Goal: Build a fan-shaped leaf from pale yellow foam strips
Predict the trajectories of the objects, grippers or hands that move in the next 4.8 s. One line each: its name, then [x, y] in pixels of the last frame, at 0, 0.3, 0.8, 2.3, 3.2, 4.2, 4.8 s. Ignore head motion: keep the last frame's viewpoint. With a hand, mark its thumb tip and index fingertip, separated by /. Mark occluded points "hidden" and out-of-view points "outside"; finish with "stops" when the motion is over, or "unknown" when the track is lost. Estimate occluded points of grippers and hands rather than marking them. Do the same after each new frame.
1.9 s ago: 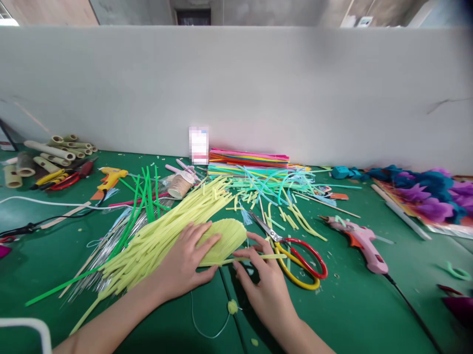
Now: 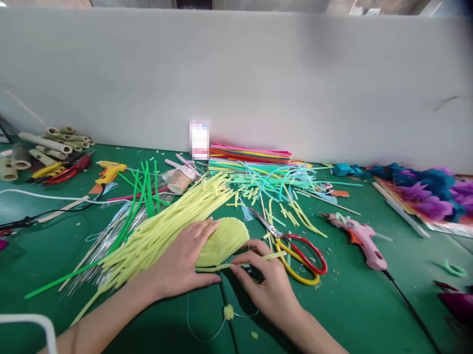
pale yellow leaf on green stem: [220, 242] [219, 245] [219, 244] [189, 319] [191, 297] [189, 296] [189, 293]
single pale yellow strip: [232, 265] [231, 263] [222, 265] [219, 311] [218, 291] [216, 288] [218, 284]
left hand: [218, 277]/[218, 222] [216, 270]/[220, 224] [214, 269]/[218, 224] [226, 285]/[219, 269] [217, 253]/[212, 241] [214, 249]/[207, 234] [213, 245]/[207, 235]
right hand: [237, 264]/[233, 266] [237, 263]/[232, 265] [243, 256]/[247, 239] [237, 259]/[235, 244] [246, 267]/[233, 257] [245, 269]/[233, 259] [234, 273]/[227, 253]

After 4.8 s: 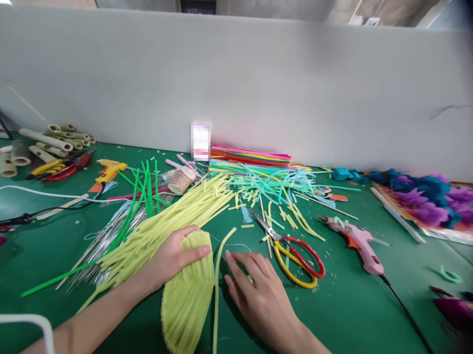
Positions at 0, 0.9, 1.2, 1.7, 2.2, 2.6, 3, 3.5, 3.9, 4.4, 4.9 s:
pale yellow leaf on green stem: [188, 294] [193, 303] [193, 305] [199, 315] [218, 316] [219, 323] stops
single pale yellow strip: [217, 285] [222, 297] [224, 304] [230, 301] [249, 307] [249, 317] stops
left hand: [212, 246]/[206, 236] [220, 266]/[214, 253] [222, 274]/[213, 261] [229, 268]/[223, 277] [257, 289]/[247, 279] [258, 286]/[245, 282] [257, 285]/[243, 280] [259, 284]/[253, 278] [258, 283]/[248, 279] [259, 286]/[247, 281] [256, 283]/[246, 283]
right hand: [232, 275]/[226, 254] [246, 272]/[240, 271] [246, 256]/[255, 271] [234, 276]/[233, 283] [253, 265]/[254, 271] [252, 263]/[252, 269] [252, 268]/[252, 268] [258, 266]/[249, 257] [256, 265]/[255, 266] [253, 267]/[250, 266] [257, 271]/[249, 274]

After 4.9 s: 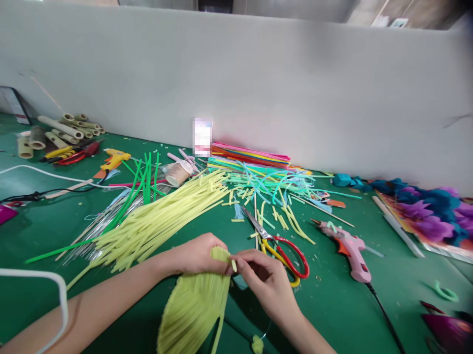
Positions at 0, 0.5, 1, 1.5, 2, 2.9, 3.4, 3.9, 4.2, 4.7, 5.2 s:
pale yellow leaf on green stem: [195, 303] [200, 308] [202, 308] [206, 304] [207, 304] [206, 299] [204, 301] [200, 268] [202, 248] [202, 238] [208, 242]
single pale yellow strip: [224, 303] [228, 312] [231, 312] [236, 309] [236, 311] [234, 304] [234, 308] [228, 264] [229, 239] [224, 227] [231, 227]
left hand: [235, 273]/[227, 273] [239, 286]/[223, 281] [242, 281]/[225, 275] [235, 255]/[231, 259] [239, 256]/[231, 259] [237, 248]/[232, 253] [239, 254]/[233, 257] [214, 215]/[211, 219] [201, 200]/[198, 206] [193, 195]/[191, 200] [199, 200]/[197, 204]
right hand: [237, 262]/[229, 265] [232, 269]/[237, 268] [238, 270]/[240, 273] [244, 259]/[243, 273] [238, 265]/[239, 271] [240, 257]/[238, 267] [237, 258]/[235, 267] [283, 237]/[282, 227] [287, 238]/[294, 245] [238, 265]/[240, 272] [242, 260]/[241, 263]

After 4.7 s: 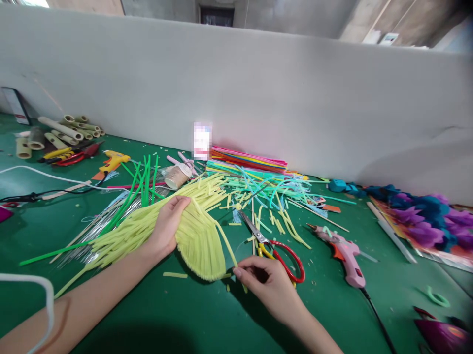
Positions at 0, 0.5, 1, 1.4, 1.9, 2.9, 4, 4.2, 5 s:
pale yellow leaf on green stem: [200, 241] [205, 246] [205, 239] [218, 234] [215, 229] [225, 280] [229, 294] [230, 294] [226, 303]
single pale yellow strip: [221, 230] [228, 231] [225, 226] [237, 217] [233, 216] [224, 248] [224, 263] [226, 263] [224, 272]
left hand: [191, 199]/[189, 203] [197, 203]/[194, 208] [193, 199]/[192, 202] [209, 220]/[216, 210] [208, 216]/[209, 201] [227, 248]/[218, 258] [231, 264]/[223, 269] [232, 264]/[225, 268] [233, 274]/[219, 274]
right hand: [234, 268]/[236, 276] [238, 264]/[237, 267] [242, 256]/[240, 254] [254, 248]/[250, 242] [251, 250]/[248, 249] [261, 243]/[259, 244] [253, 249]/[248, 246] [254, 248]/[246, 241] [244, 259]/[245, 259]

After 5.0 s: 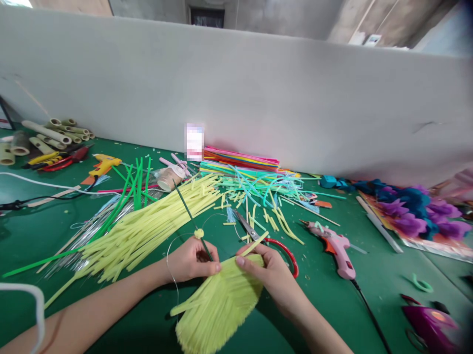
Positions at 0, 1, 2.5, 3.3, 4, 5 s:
pale yellow leaf on green stem: [220, 303] [219, 285] [213, 297] [216, 291] stops
single pale yellow strip: [218, 271] [218, 255] stops
left hand: [227, 273]/[214, 275] [225, 254]/[214, 259] [218, 259]/[210, 261] [222, 258]/[212, 261] [221, 258]/[213, 262] [222, 254]/[224, 252]
right hand: [237, 258]/[239, 257] [255, 238]/[247, 238] [255, 246]/[243, 239] [257, 242]/[242, 244] [254, 246]/[246, 248] [252, 242]/[243, 243]

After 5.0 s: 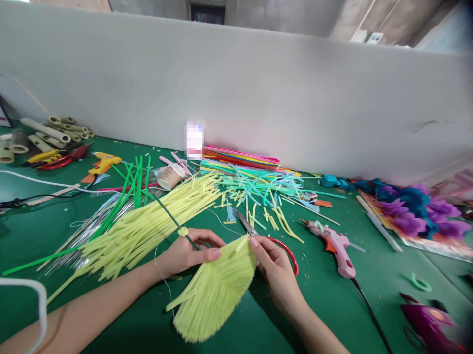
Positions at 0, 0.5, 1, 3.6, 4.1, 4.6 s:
pale yellow leaf on green stem: [215, 287] [213, 295] [214, 294] [196, 312] stops
single pale yellow strip: [217, 254] [217, 255] [217, 254] [184, 287] stops
left hand: [223, 253]/[224, 251] [223, 257]/[225, 254] [223, 250]/[223, 255] [220, 247]/[222, 261] [219, 248]/[221, 260] [219, 252]/[219, 255]
right hand: [252, 240]/[243, 241] [250, 241]/[248, 251] [256, 238]/[245, 244] unknown

